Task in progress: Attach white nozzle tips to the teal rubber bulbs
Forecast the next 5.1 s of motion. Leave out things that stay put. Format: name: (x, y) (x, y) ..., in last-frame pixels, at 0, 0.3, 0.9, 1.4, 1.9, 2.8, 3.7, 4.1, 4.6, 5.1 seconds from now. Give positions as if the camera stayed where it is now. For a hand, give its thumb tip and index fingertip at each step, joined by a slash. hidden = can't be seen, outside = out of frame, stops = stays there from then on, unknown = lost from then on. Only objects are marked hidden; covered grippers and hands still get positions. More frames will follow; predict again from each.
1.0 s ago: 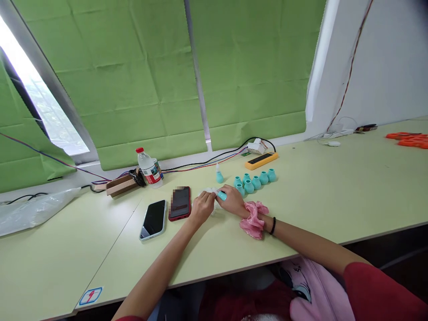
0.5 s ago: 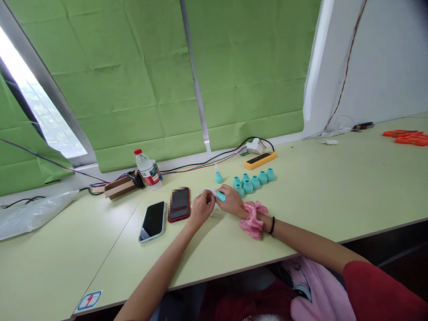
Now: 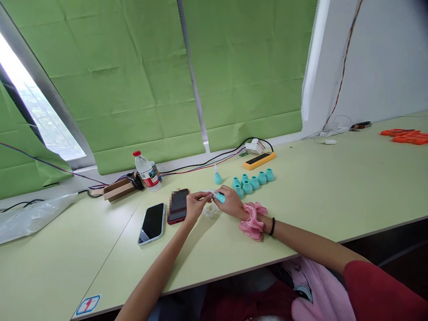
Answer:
teal rubber bulb: (220, 197) (220, 197) (220, 197) (220, 197) (220, 196) (224, 200) (217, 206) (215, 207) (223, 189) (229, 177)
white nozzle tip: (213, 194) (213, 193) (215, 193) (213, 194) (212, 195) (205, 197) hidden hidden hidden hidden
left hand: (212, 197)/(213, 195) (212, 195)/(212, 193) (214, 195)/(214, 196) (211, 196)/(213, 199) (210, 194)/(210, 198) (208, 196)/(208, 196) (213, 198)/(210, 207) (212, 195)/(206, 210) (215, 199)/(213, 200) (220, 205)/(219, 196)
right hand: (215, 198)/(215, 196) (216, 197)/(215, 194) (217, 196)/(215, 192) (215, 198)/(214, 194) (213, 197)/(213, 197) (216, 190)/(217, 194) (231, 210)/(236, 222) (218, 212)/(222, 219) (217, 191)/(220, 194) (225, 178)/(224, 173)

